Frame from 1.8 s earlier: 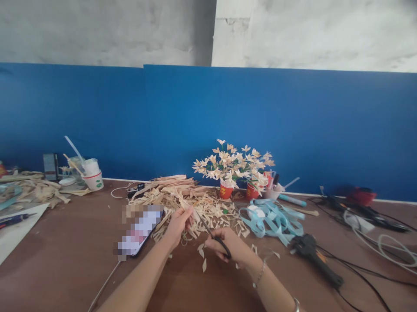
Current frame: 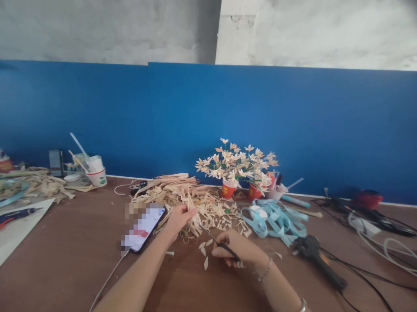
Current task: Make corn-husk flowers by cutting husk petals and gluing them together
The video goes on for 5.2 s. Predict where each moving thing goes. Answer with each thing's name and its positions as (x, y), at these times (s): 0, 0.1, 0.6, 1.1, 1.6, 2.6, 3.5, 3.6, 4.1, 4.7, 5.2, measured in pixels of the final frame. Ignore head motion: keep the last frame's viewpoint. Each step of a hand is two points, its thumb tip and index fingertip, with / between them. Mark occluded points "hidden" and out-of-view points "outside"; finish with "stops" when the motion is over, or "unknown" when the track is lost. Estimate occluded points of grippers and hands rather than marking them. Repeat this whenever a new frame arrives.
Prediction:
black-handled scissors: (220, 244) (220, 244) (219, 243) (219, 240) (218, 240) (217, 238) (222, 241) (222, 241) (223, 242) (225, 242) (249, 229)
right hand: (212, 253)/(218, 258) (212, 254)/(218, 258) (212, 253)/(216, 256) (211, 248)/(213, 252) (209, 246)/(213, 251) (209, 246)/(213, 250) (217, 251)/(219, 254) (217, 252)/(219, 254) (219, 253)/(220, 256) (222, 256)/(221, 254) (247, 235)/(249, 235)

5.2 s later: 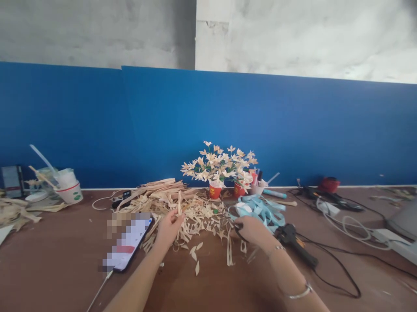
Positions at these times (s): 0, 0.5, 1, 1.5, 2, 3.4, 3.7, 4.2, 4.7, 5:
black-handled scissors: (236, 226) (223, 224) (210, 242) (237, 221) (242, 228) stops
left hand: (185, 215)/(184, 214) (190, 219)/(189, 215) (202, 225)/(203, 234) (179, 224)/(183, 214) (175, 221)/(182, 214) (198, 232)/(202, 234) (199, 232)/(200, 235) (195, 231)/(197, 236) (199, 231)/(200, 233) (199, 233)/(199, 237)
right hand: (234, 232)/(236, 232) (224, 229)/(225, 226) (208, 257)/(208, 238) (242, 226)/(239, 223) (214, 237)/(212, 239) (209, 234)/(204, 230) (208, 233)/(204, 236) (212, 230)/(210, 231) (207, 231)/(204, 233) (205, 233)/(204, 237)

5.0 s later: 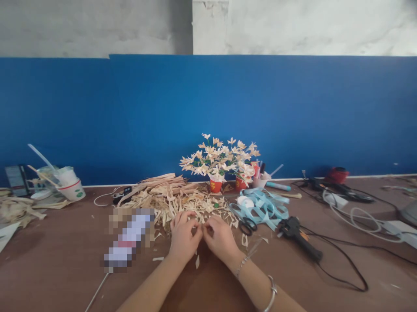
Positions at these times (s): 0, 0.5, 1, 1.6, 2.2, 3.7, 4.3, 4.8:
small corn-husk petal: (202, 224) (210, 225) (205, 225) (202, 221) (202, 223) (203, 240) stops
left hand: (199, 227)/(199, 232) (209, 234)/(208, 228) (188, 215)/(192, 218) (196, 222)/(200, 219) (198, 224)/(200, 230) (191, 237)/(195, 238) (198, 229)/(203, 226) (199, 227)/(201, 230)
right hand: (206, 227)/(204, 231) (214, 224)/(211, 226) (209, 226)/(208, 231) (208, 226)/(205, 228) (208, 226)/(206, 228) (209, 231)/(205, 231) (209, 223)/(208, 229) (207, 227)/(205, 229)

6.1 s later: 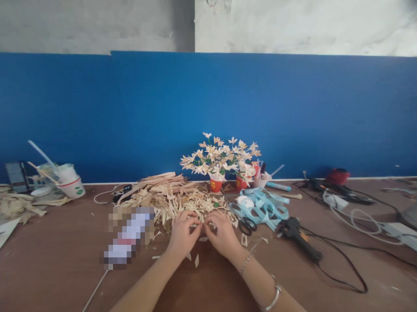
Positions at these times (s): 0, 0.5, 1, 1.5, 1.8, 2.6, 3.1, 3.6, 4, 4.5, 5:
small corn-husk petal: (203, 224) (202, 225) (202, 224) (207, 229) (198, 239) stops
left hand: (198, 226)/(202, 227) (197, 227)/(199, 231) (198, 225)/(201, 227) (181, 208)/(184, 219) (173, 206)/(183, 217) (193, 223)/(199, 223) (199, 227)/(200, 230) (198, 227)/(200, 232) (194, 222)/(196, 228) (198, 224)/(201, 223) (197, 228)/(199, 232)
right hand: (208, 225)/(206, 227) (208, 225)/(206, 229) (206, 225)/(205, 230) (208, 230)/(208, 237) (202, 232)/(201, 233) (206, 227)/(204, 230) (206, 227)/(205, 231) (206, 226)/(204, 230) (214, 221)/(211, 224) (206, 224)/(204, 226) (206, 226)/(204, 230)

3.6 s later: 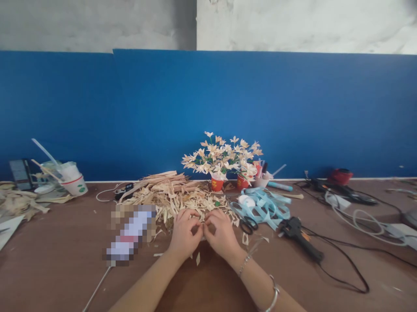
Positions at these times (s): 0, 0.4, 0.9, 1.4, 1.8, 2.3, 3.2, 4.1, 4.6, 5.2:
pointed corn-husk petal: (198, 258) (198, 258) (198, 258) (198, 258) (198, 258) (198, 258) (203, 222) stops
left hand: (199, 225)/(201, 231) (195, 221)/(198, 227) (200, 223)/(202, 222) (199, 226)/(201, 231) (187, 214)/(188, 219) (184, 214)/(187, 211) (198, 223)/(202, 225) (196, 221)/(198, 225) (199, 225)/(201, 230) (198, 222)/(202, 220)
right hand: (207, 225)/(205, 229) (215, 220)/(212, 223) (208, 222)/(206, 225) (207, 225)/(205, 229) (212, 224)/(210, 228) (204, 246)/(201, 247) (208, 223)/(205, 221) (213, 219)/(209, 216) (208, 225)/(206, 228) (209, 220)/(206, 224)

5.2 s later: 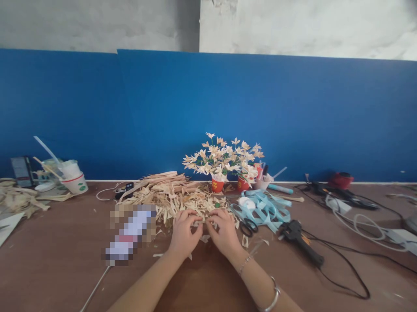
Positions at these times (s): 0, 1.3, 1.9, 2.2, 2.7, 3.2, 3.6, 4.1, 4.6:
pointed corn-husk petal: (204, 223) (207, 237) hidden hidden hidden hidden hidden hidden hidden
pointed corn-husk petal: (190, 257) (190, 257) (189, 252) (199, 233) (203, 223) stops
left hand: (198, 223)/(202, 220) (193, 217)/(195, 220) (184, 211)/(182, 223) (193, 218)/(199, 215) (200, 225)/(203, 228) (198, 224)/(200, 230) (200, 224)/(203, 227) (195, 225)/(197, 230) (200, 224)/(203, 226)
right hand: (209, 221)/(206, 225) (211, 223)/(208, 226) (190, 257)/(192, 255) (205, 230)/(202, 232) (207, 224)/(206, 225) (210, 223)/(209, 226) (207, 225)/(205, 225) (211, 223)/(210, 226) (208, 224)/(205, 223)

